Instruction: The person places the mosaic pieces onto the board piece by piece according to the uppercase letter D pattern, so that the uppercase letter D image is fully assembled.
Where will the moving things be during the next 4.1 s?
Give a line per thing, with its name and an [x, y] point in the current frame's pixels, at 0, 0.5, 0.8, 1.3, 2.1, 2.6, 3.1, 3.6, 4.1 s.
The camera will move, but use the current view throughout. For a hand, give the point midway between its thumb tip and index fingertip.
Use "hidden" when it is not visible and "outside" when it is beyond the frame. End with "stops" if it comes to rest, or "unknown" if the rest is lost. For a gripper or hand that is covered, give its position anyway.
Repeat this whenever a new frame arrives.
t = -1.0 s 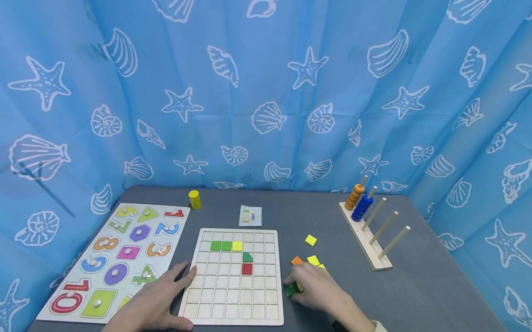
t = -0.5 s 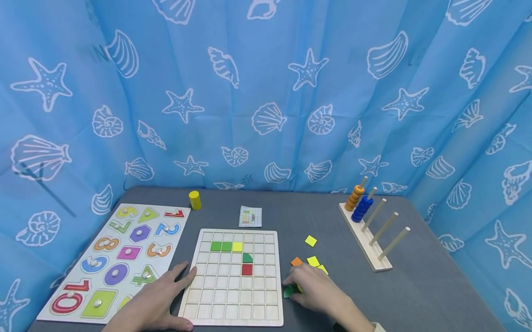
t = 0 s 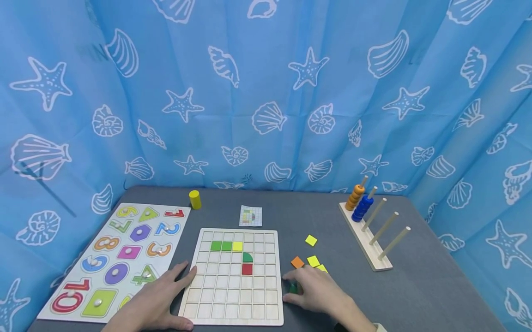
dark green quarter-circle tile: [293, 288] [295, 291] [294, 291] [293, 289] [264, 285] [251, 283] [247, 281] stops
right hand: [289, 292] [293, 297] [294, 297] [292, 295] [265, 290] [254, 287] [249, 287] stops

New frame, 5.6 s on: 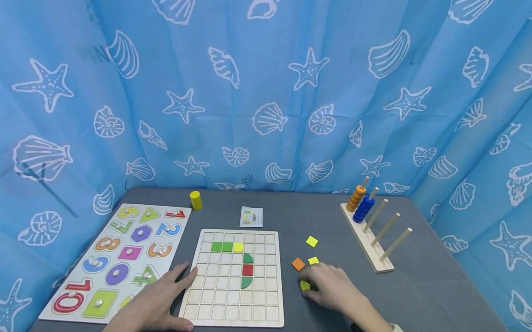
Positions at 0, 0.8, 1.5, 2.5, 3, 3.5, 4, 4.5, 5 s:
yellow quarter-circle tile: [305, 286] [295, 288] [293, 286] [281, 278] [255, 278] [236, 288] [233, 294] stops
right hand: [309, 295] [297, 291] [293, 293] [278, 284] [253, 286] [234, 296] stops

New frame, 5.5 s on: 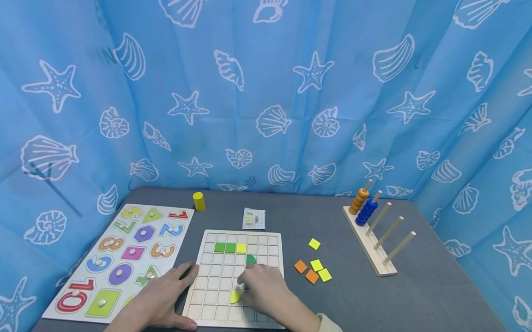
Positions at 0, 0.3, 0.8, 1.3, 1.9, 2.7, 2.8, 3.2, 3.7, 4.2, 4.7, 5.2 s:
orange square tile: [312, 276] [312, 276] [312, 276] [312, 275] [308, 279] [299, 282] [297, 281] [278, 282] [249, 287] [225, 293] stops
right hand: [244, 295] [266, 289] [300, 278] [310, 277] [310, 284] [301, 286] [298, 286] [279, 285] [251, 292] [227, 299] stops

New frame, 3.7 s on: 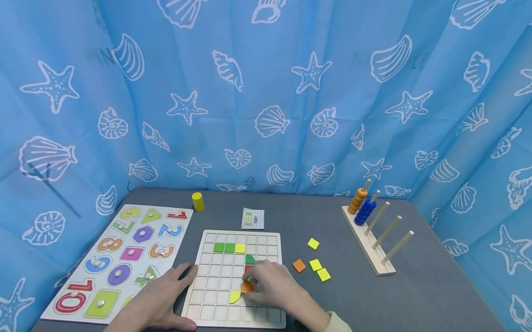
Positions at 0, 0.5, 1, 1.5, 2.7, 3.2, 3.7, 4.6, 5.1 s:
orange square tile: [248, 287] [224, 293] [222, 295] stops
right hand: [250, 292] [226, 299] [224, 303] [226, 303] [235, 286] [272, 273] [294, 269] [299, 270] [297, 274]

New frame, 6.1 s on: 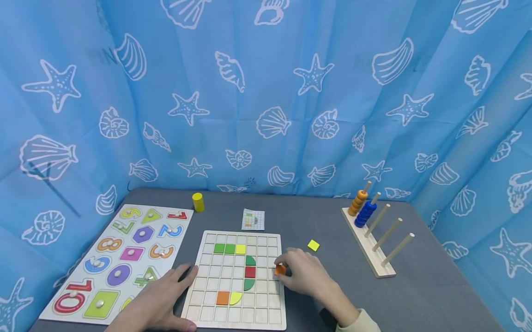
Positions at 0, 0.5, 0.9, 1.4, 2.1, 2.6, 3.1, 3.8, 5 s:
orange square tile: [281, 269] [248, 273] [216, 286] [210, 295] stops
right hand: [281, 273] [248, 278] [218, 289] [211, 299] [212, 300] [212, 302] [214, 302] [228, 286] [319, 274]

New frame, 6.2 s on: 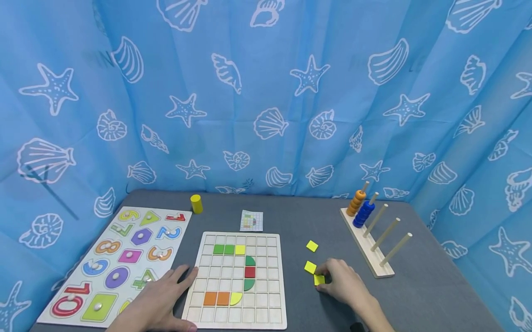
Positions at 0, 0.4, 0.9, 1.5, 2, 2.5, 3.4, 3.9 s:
yellow square tile: [319, 279] [317, 281] [304, 279] [271, 276] [243, 278] [223, 280] [211, 284] [212, 284]
right hand: [320, 284] [318, 285] [306, 283] [272, 279] [244, 281] [224, 284] [212, 288] [218, 286]

